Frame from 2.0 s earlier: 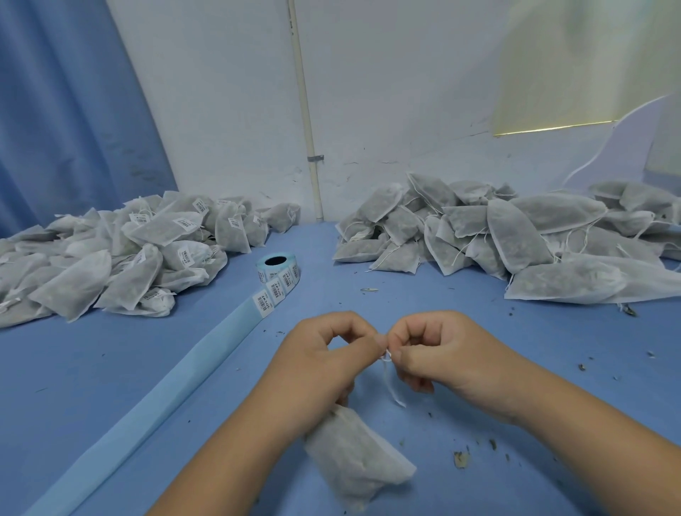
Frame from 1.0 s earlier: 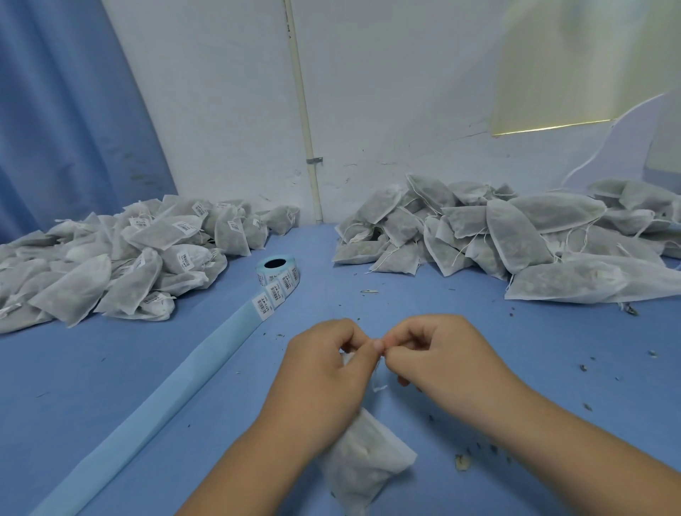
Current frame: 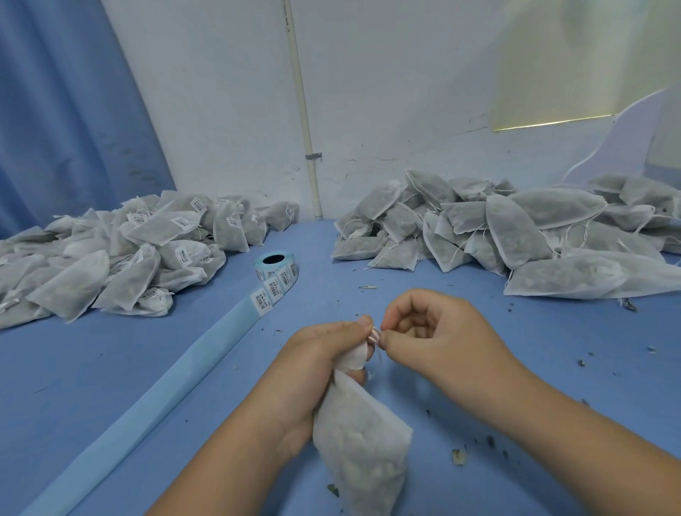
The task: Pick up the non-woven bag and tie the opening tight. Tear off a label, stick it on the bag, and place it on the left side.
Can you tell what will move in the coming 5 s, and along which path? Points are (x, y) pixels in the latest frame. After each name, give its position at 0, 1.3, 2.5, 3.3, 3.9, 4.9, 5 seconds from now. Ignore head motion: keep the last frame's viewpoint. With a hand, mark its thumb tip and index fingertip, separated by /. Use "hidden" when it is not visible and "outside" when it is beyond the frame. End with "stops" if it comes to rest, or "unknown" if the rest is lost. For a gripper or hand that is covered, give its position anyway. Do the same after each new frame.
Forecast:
filled non-woven drawstring bag: (362, 442) (358, 449) (382, 403) (362, 358) (211, 323) (203, 320) (204, 321)
left hand: (378, 324)/(367, 351) (386, 328)/(387, 347) (391, 363)/(368, 384) (363, 322)/(382, 339) (216, 306)/(221, 304) (198, 308)/(202, 299) (198, 307)/(204, 299)
right hand: (372, 337)/(384, 337) (397, 313)/(427, 318) (457, 261)/(488, 273) (374, 350)/(350, 337) (345, 362)/(325, 352) (271, 295)/(270, 296) (280, 298)/(275, 296)

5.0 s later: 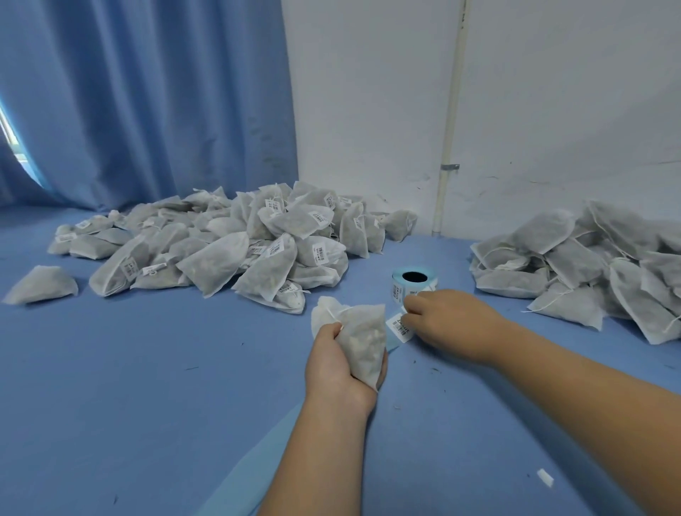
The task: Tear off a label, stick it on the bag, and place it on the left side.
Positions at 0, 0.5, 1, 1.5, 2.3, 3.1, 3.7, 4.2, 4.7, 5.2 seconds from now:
filled non-woven drawstring bag: (358, 338) (359, 337) (359, 337) (359, 338) (382, 343) (629, 482) (606, 427) (610, 421) (621, 443) (671, 505)
white barcode label: (401, 327) (399, 326) (393, 310) (421, 327) (480, 362) (642, 364) (628, 393) (610, 401) (621, 412) (632, 423)
left hand: (354, 321)/(359, 313) (351, 322)/(361, 314) (351, 321)/(361, 315) (354, 322)/(361, 315) (369, 324)/(377, 321) (625, 453)/(634, 426) (591, 413)/(580, 420) (607, 418)/(601, 432) (624, 429)/(608, 431) (674, 440)/(658, 443)
right hand: (429, 327)/(426, 324) (400, 313)/(390, 306) (381, 321)/(392, 321) (393, 319)/(392, 320) (501, 372)/(488, 342) outside/(672, 358) (652, 423)/outside (619, 426)/(648, 396) (647, 432)/(624, 360) (673, 425)/(648, 434)

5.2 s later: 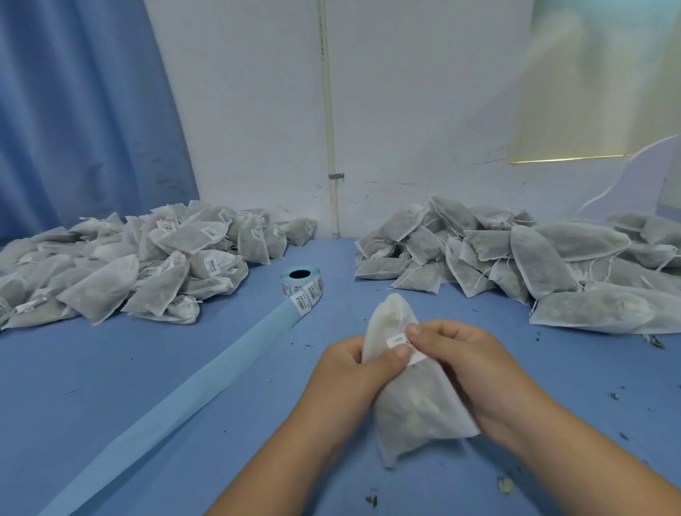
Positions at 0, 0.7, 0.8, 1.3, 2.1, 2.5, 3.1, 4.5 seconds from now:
filled non-woven drawstring bag: (410, 388) (367, 365) (370, 362) (323, 343) (337, 340) (329, 333) (296, 308) (248, 205)
white barcode label: (405, 347) (378, 337) (366, 330) (318, 319) (334, 315) (322, 304) (283, 292) (254, 210)
left hand: (410, 348)/(414, 354) (362, 318)/(366, 333) (373, 325)/(365, 332) (287, 298)/(302, 305) (307, 300)/(323, 303) (304, 302)/(318, 298) (248, 308)/(267, 302) (356, 292)/(362, 297)
right hand: (404, 338)/(400, 348) (350, 386)/(348, 367) (350, 384)/(344, 373) (289, 305)/(295, 318) (301, 305)/(311, 311) (308, 292)/(314, 313) (291, 289)/(291, 301) (382, 317)/(373, 310)

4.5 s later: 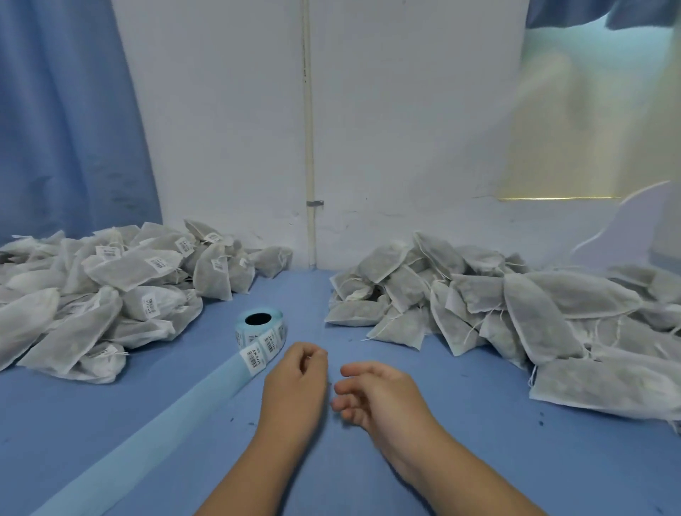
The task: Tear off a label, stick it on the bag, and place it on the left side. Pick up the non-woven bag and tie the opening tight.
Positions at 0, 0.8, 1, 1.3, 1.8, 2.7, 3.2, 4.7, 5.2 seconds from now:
filled non-woven drawstring bag: (384, 260) (364, 271) (370, 304) (384, 386) (336, 414) (344, 457) outside outside (183, 491)
left hand: (320, 352)/(327, 358) (320, 364)/(332, 366) (326, 363)/(335, 362) (321, 354)/(329, 359) (377, 392)/(368, 384) (371, 456)/(399, 469) (367, 414)/(378, 444) (155, 459)/(148, 478) (185, 384)/(188, 408)
right hand: (351, 387)/(340, 376) (361, 288)/(360, 286) (364, 333)/(363, 339) (359, 426)/(349, 393) (318, 503)/(311, 467) (433, 401)/(427, 414) (443, 401)/(435, 409) (386, 473)/(393, 503) (356, 484)/(352, 500)

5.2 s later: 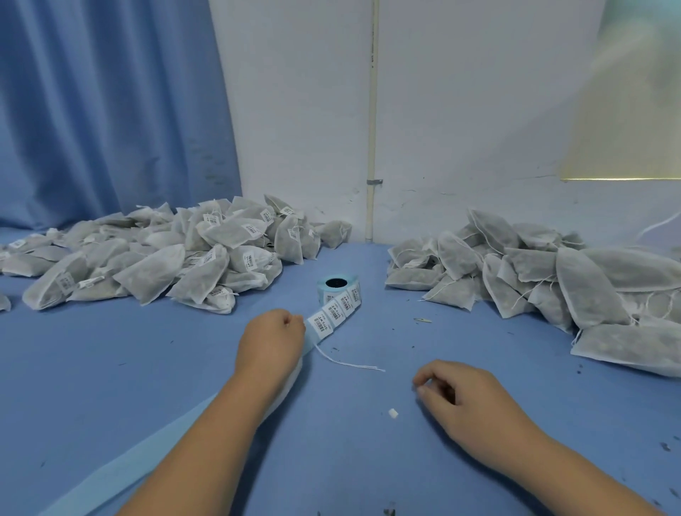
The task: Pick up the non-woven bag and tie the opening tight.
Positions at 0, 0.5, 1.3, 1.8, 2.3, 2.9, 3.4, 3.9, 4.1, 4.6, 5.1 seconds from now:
filled non-woven drawstring bag: (285, 388) (277, 384) (277, 384) (284, 384) (319, 390) (408, 425) (360, 425) (288, 412) (262, 393) (266, 386) (270, 389)
white barcode label: (320, 325) (322, 322) (324, 317) (345, 319) (424, 356) (491, 309) (494, 310) (449, 344) (393, 335) (330, 312) (324, 320)
left hand: (289, 312)/(289, 331) (291, 319)/(300, 333) (299, 313)/(307, 332) (294, 316)/(303, 337) (340, 319)/(344, 345) (447, 336)/(451, 361) (421, 348)/(421, 371) (316, 331)/(324, 345) (276, 326)/(289, 334) (285, 326)/(285, 332) (285, 325)/(281, 332)
right hand: (419, 387)/(415, 395) (316, 320)/(320, 321) (321, 322)/(319, 332) (361, 314)/(358, 323) (424, 359)/(410, 363) (500, 316)/(449, 323) (503, 321)/(479, 333) (471, 349)/(461, 357) (413, 336)/(408, 347) (341, 308)/(343, 310) (315, 322)/(313, 328)

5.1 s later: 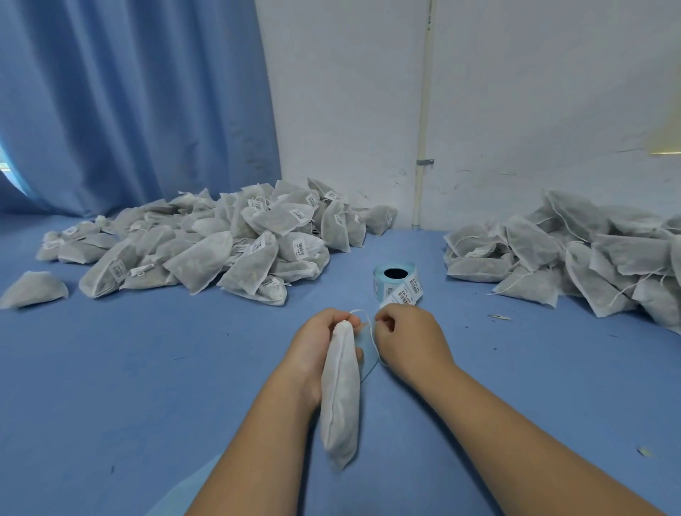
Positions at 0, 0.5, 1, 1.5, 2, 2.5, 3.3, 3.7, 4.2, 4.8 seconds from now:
filled non-woven drawstring bag: (342, 394) (352, 397) (461, 465) (514, 498) (536, 512) outside outside outside outside outside
left hand: (352, 322)/(352, 330) (368, 302)/(374, 318) (544, 359)/(573, 391) (620, 377)/(606, 407) (630, 387)/(638, 425) (614, 382)/(646, 442) outside/(651, 417) (620, 394)/(624, 427) (624, 423)/(623, 457) (612, 424)/(619, 437)
right hand: (383, 318)/(379, 324) (427, 303)/(418, 293) (542, 384)/(533, 315) (622, 390)/(611, 405) (614, 371)/(611, 397) (648, 406)/(655, 445) (620, 402)/(646, 430) (620, 411)/(639, 432) (642, 444)/(636, 457) (658, 445)/(659, 460)

